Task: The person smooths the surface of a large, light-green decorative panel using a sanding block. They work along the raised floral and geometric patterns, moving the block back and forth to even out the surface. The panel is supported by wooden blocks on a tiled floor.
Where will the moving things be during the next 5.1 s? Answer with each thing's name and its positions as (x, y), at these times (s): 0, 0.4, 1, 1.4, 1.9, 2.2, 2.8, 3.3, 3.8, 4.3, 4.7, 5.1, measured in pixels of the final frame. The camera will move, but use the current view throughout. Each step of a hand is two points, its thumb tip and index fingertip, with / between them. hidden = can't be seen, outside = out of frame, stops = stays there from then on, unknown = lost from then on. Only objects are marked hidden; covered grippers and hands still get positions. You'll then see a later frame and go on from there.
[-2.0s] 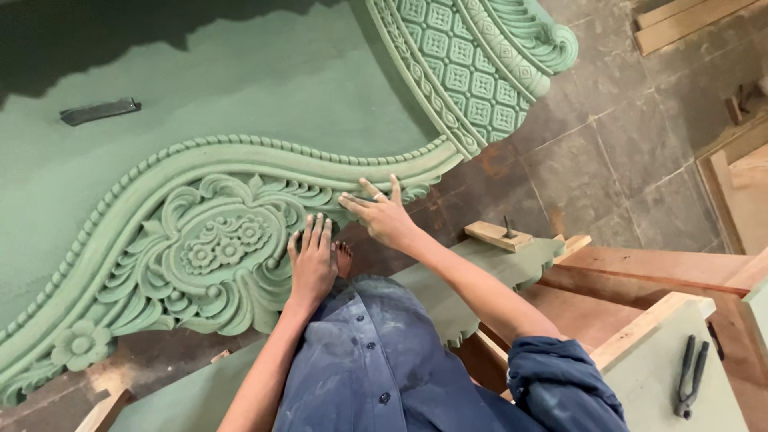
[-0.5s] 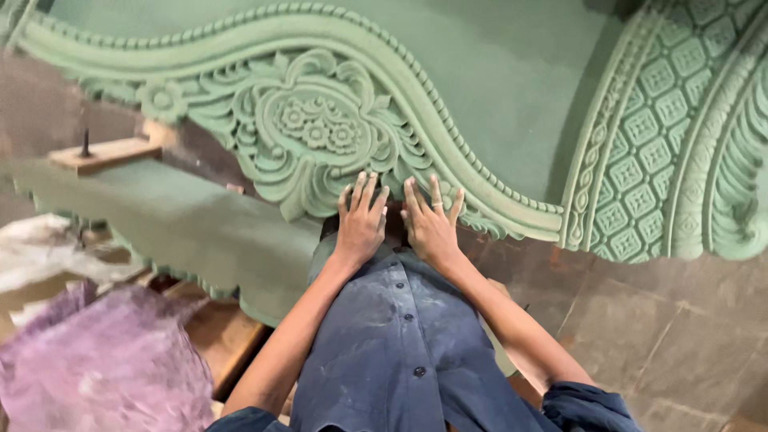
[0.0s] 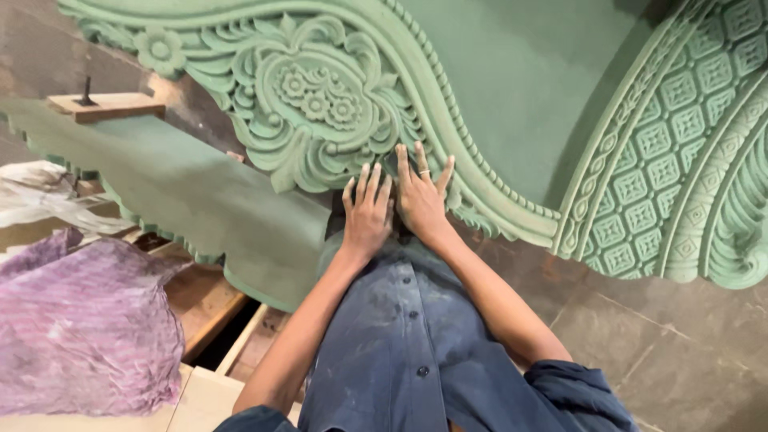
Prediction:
folded grey sandpaper piece: hidden hidden hidden hidden hidden hidden hidden hidden hidden hidden (389, 167) (371, 188)
left hand: (392, 204)/(390, 179) (395, 201)/(391, 177) (389, 206)/(385, 187) (388, 203)/(385, 185) (391, 203)/(388, 184) (392, 200)/(390, 181) (377, 200)/(373, 184) (376, 199)/(373, 185) (375, 198)/(373, 186) (381, 195)/(379, 183) (374, 203)/(371, 191) (376, 208)/(373, 199)
right hand: (404, 193)/(410, 158) (411, 197)/(412, 166) (408, 176)/(411, 153) (410, 180)/(410, 154) (416, 188)/(416, 163) (405, 196)/(408, 170) (393, 190)/(394, 171) (395, 184)/(396, 163) (400, 186)/(403, 165) (396, 185)/(398, 165) (397, 181)/(398, 160) (410, 203)/(411, 187)

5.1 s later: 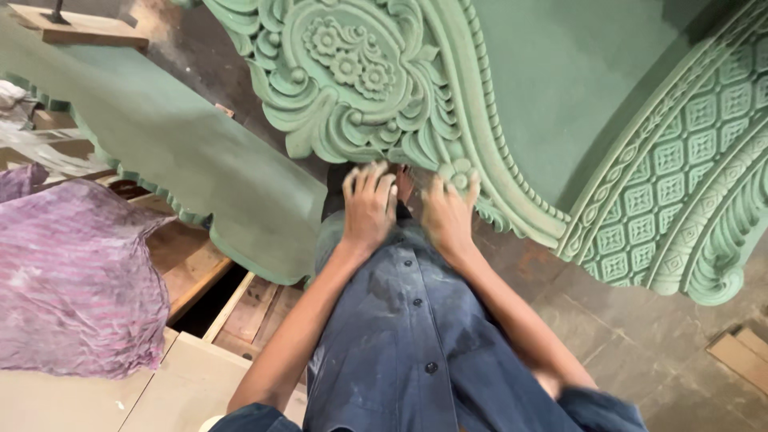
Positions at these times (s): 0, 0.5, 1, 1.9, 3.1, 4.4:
folded grey sandpaper piece: (391, 172) (419, 160) (418, 161) (388, 157) (396, 155) (414, 159)
small dusty sandpaper scrap: hidden hidden (488, 199) (468, 185) (467, 194) hidden
left hand: (394, 193)/(391, 183) (422, 177)/(407, 169) (423, 188)/(425, 160) (411, 188)/(401, 151) (409, 188)/(404, 153) (418, 197)/(422, 156)
right hand: (427, 194)/(430, 177) (438, 216)/(445, 197) (483, 205)/(486, 194) (466, 191)/(465, 180) (463, 196)/(466, 184) (456, 182)/(455, 169)

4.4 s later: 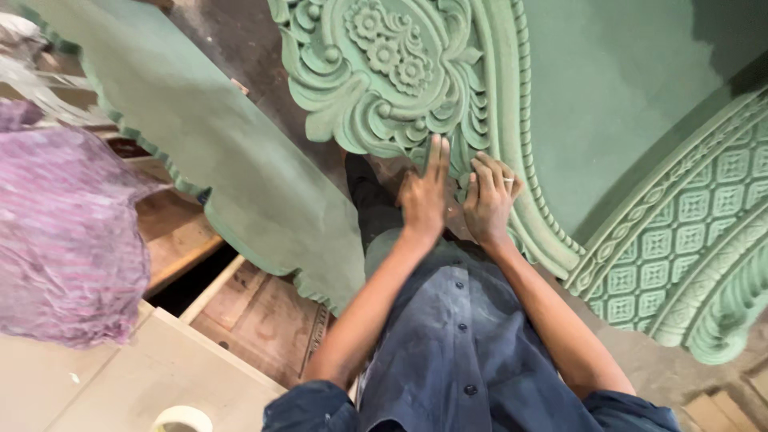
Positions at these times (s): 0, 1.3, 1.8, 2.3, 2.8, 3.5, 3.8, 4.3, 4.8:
folded grey sandpaper piece: (432, 154) (432, 187) (425, 218) (418, 212) (427, 205) (424, 204) (423, 205) (415, 194) (445, 175)
small dusty sandpaper scrap: hidden (502, 199) (463, 178) (459, 168) (457, 159) (452, 160) hidden hidden hidden
left hand: (431, 193)/(441, 151) (426, 204)/(431, 199) (439, 217)/(431, 210) (432, 207)/(425, 202) (439, 200)/(433, 200) (439, 199)/(432, 208) (437, 198)/(432, 205) (430, 190)/(423, 195) (449, 171)/(447, 168)
right hand: (473, 181)/(473, 168) (491, 181)/(487, 177) (457, 177)/(469, 179) (452, 172)/(457, 173) (457, 172)/(462, 175) (456, 173)/(461, 176) (482, 193)/(489, 198) (468, 167)/(473, 168) (477, 160)/(480, 165)

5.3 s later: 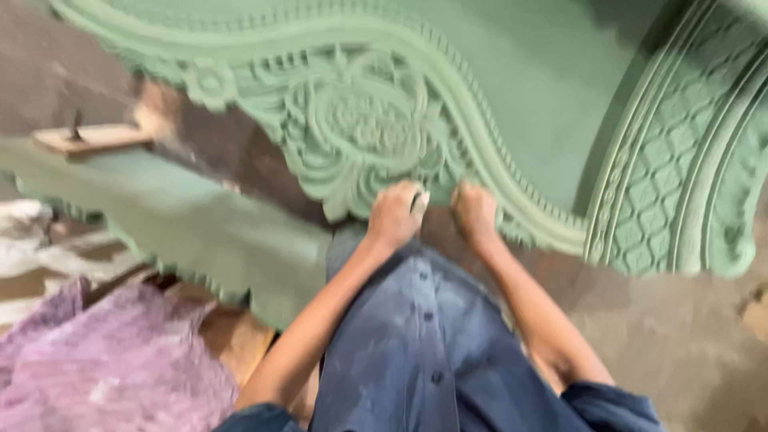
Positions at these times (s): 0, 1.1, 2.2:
folded grey sandpaper piece: (416, 199) (422, 185) (381, 174)
left hand: (428, 193)/(422, 190) (424, 201)/(427, 179) (390, 173)/(393, 160)
right hand: (450, 177)/(455, 182) (465, 200)/(467, 200) (446, 178)/(446, 176)

